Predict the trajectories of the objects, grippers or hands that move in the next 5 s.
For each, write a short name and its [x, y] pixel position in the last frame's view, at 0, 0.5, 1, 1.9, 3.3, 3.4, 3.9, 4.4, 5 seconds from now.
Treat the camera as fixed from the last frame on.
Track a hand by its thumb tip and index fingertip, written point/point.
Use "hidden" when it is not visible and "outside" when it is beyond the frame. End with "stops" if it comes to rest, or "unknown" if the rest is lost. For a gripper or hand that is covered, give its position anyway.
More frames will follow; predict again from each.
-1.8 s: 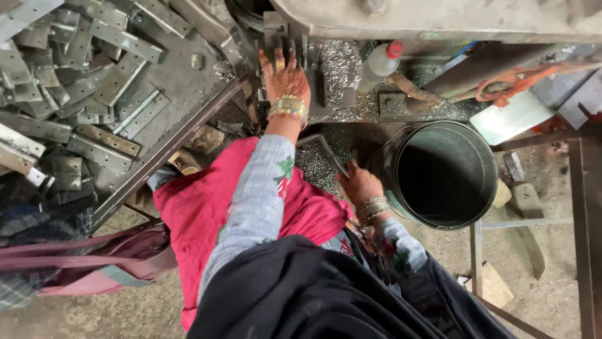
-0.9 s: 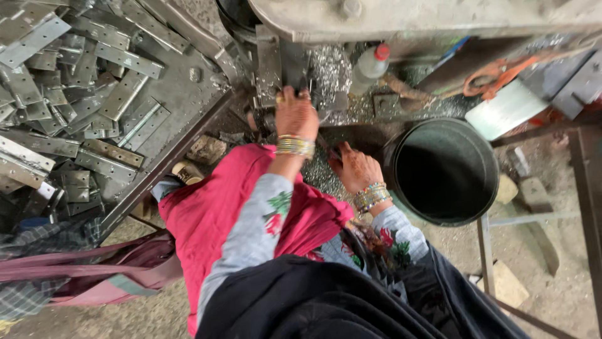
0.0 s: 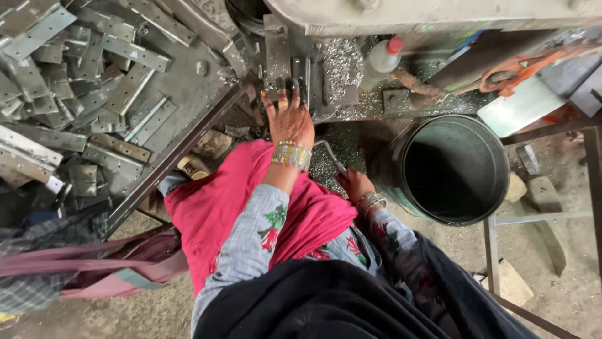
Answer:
bent metal press lever: [326, 145] [330, 142] [326, 146] [325, 140] [306, 124] [307, 123] stops
steel hinge with holes: [303, 79] [306, 68] [304, 62] [300, 39] stops
steel hinge with holes: [116, 155] [116, 155] [116, 155] [116, 155] [116, 155] [116, 155] [116, 155] [145, 129] [142, 127]
left hand: [307, 112]/[303, 104] [310, 102]/[304, 98] [310, 89]/[305, 79] [286, 92]/[286, 75] [116, 159]/[115, 149] [115, 157]/[116, 148] [100, 169]/[104, 158] [133, 137]/[129, 139] [152, 147]/[117, 134]
right hand: [337, 175]/[347, 171] [338, 173]/[348, 170] [338, 174]/[348, 167] [342, 169]/[343, 169] [344, 124]/[347, 124] stops

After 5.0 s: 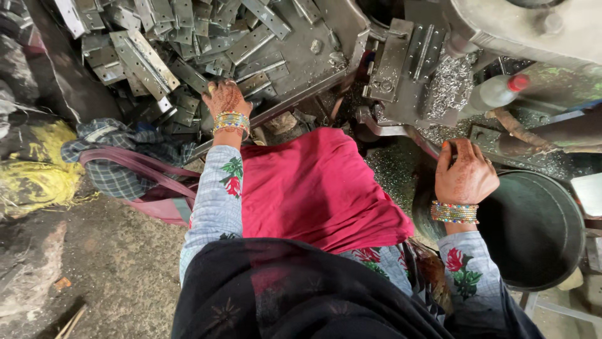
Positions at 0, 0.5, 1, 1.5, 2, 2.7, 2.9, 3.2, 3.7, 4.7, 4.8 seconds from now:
bent metal press lever: [412, 133] [421, 135] [428, 140] [404, 155] [401, 156] [401, 158] [402, 158] [404, 160] [400, 163] stops
steel hinge with holes: [251, 85] [279, 87] [407, 107] [408, 100] [408, 94] [412, 91] [411, 95] [415, 92] [414, 88] stops
left hand: [251, 105]/[229, 83] [262, 92]/[264, 81] [402, 120]/[400, 111] [399, 121]/[396, 116] [399, 123]/[395, 116] [401, 124]/[397, 119] [400, 129]/[396, 123] [399, 126]/[395, 119] [400, 116]/[394, 113] stops
right hand: [446, 142]/[451, 147] [452, 145]/[458, 149] [438, 158]/[449, 152] [415, 193]/[428, 186] [408, 194]/[421, 190] [401, 193]/[411, 193] [404, 195]/[416, 194] [399, 193]/[409, 196] [400, 193]/[413, 191] [401, 194]/[413, 195] [401, 194]/[410, 196]

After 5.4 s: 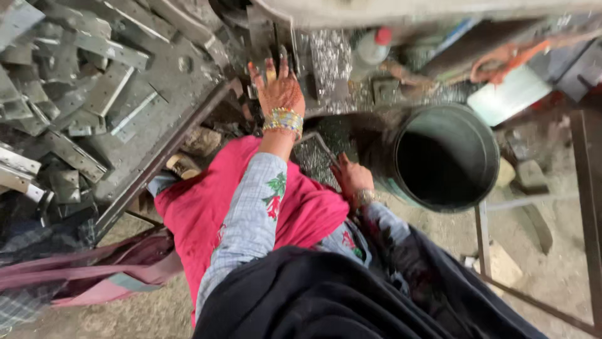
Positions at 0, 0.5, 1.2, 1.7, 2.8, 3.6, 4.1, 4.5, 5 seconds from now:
steel hinge with holes: [292, 51] [293, 59] [292, 51] [306, 97] [295, 83] [289, 83] [290, 80] [292, 66] [288, 59]
left hand: [291, 88]/[287, 80] [293, 92]/[289, 85] [287, 77]/[284, 72] [295, 125]/[292, 113] [297, 105]/[291, 94] [291, 116]/[285, 109] [291, 116]/[286, 108] [292, 98]/[285, 91] [293, 101]/[286, 95]
right hand: [328, 171]/[339, 164] [329, 171]/[339, 166] [327, 174]/[336, 170] [329, 148]/[342, 140] [326, 151]/[340, 142] [328, 172]/[338, 166] [327, 172]/[338, 167] [327, 168]/[339, 163] [329, 166]/[341, 160]

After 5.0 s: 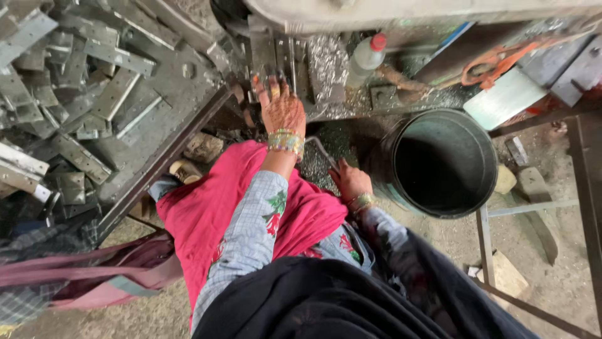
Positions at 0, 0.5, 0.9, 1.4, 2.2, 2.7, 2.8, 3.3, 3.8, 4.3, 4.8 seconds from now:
bent metal press lever: [315, 140] [314, 138] [313, 140] [313, 145] [314, 138] [313, 138] [313, 139] [315, 138] [312, 143] [316, 144] [302, 135]
steel hinge with holes: [292, 64] [291, 70] [291, 70] [290, 72] [291, 69] [293, 69] [293, 70] [293, 63] [290, 62] [289, 56] [282, 48]
left hand: [295, 105]/[289, 99] [296, 111]/[287, 106] [292, 106]/[285, 101] [294, 105]/[286, 98] [296, 103]/[289, 103] [297, 102]/[291, 99] [297, 103]/[291, 100] [297, 100]/[291, 97] [292, 98]/[287, 97] [287, 84]/[282, 79] [206, 149]/[197, 133]
right hand: [331, 169]/[342, 163] [328, 171]/[340, 166] [328, 172]/[340, 168] [327, 173]/[339, 169] [327, 169]/[340, 161] [326, 171]/[339, 167] [327, 171]/[339, 167] [329, 171]/[342, 168] [328, 175]/[338, 170] [327, 179]/[337, 177] [328, 164]/[338, 150]

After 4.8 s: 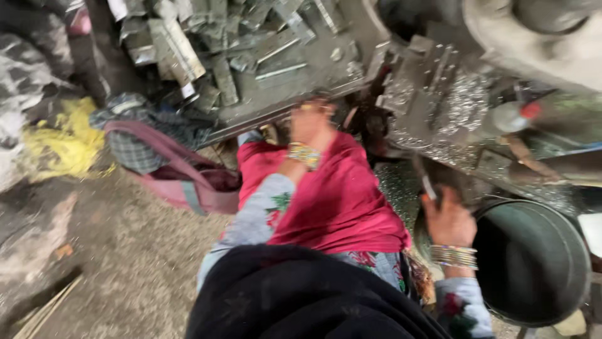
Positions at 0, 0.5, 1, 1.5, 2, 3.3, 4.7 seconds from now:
bent metal press lever: [416, 160] [416, 149] [419, 149] [444, 164] hidden [432, 165] [411, 180]
steel hinge with holes: [225, 81] [225, 74] [241, 92] [412, 128] [455, 141] [427, 115] [438, 106]
left hand: [330, 124]/[332, 107] [229, 84]/[223, 77] [232, 102]/[229, 94] [407, 141]/[406, 118] [440, 166]/[446, 144] [419, 136]/[416, 127] [430, 124]/[426, 119]
right hand: [425, 199]/[441, 193] [448, 164]/[459, 169] [449, 163]/[459, 169] [439, 173]/[463, 157] [451, 182]/[487, 151] [427, 196]/[447, 190] [406, 212]/[416, 213]

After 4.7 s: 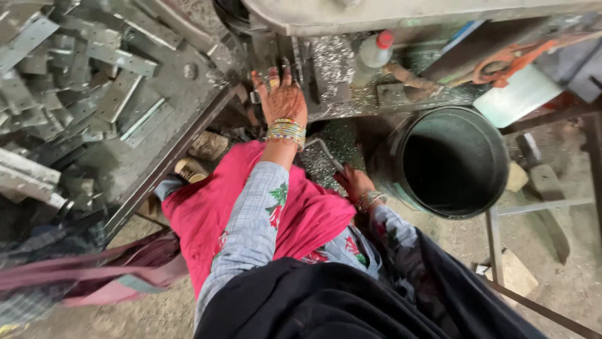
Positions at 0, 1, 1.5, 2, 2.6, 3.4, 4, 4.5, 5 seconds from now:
bent metal press lever: [320, 141] [315, 127] [326, 129] [320, 125] [317, 140] [315, 136] [314, 130] [314, 133] [313, 138]
steel hinge with holes: [299, 62] [291, 68] [301, 64] [297, 94] [295, 79] [292, 66] [293, 56] [292, 53] [290, 59]
left hand: [297, 86]/[293, 82] [289, 107]/[285, 93] [311, 81]/[306, 74] [296, 129]/[292, 115] [290, 110]/[287, 104] [293, 99]/[287, 95] [298, 90]/[291, 87] [297, 90]/[290, 83] [295, 94]/[289, 87]
right hand: [332, 172]/[342, 167] [331, 146]/[340, 137] [328, 130]/[341, 125] [329, 128]/[340, 120] [334, 179]/[342, 171] [333, 170]/[345, 163] [334, 167]/[347, 160] [332, 167]/[343, 160] [331, 170]/[343, 166]

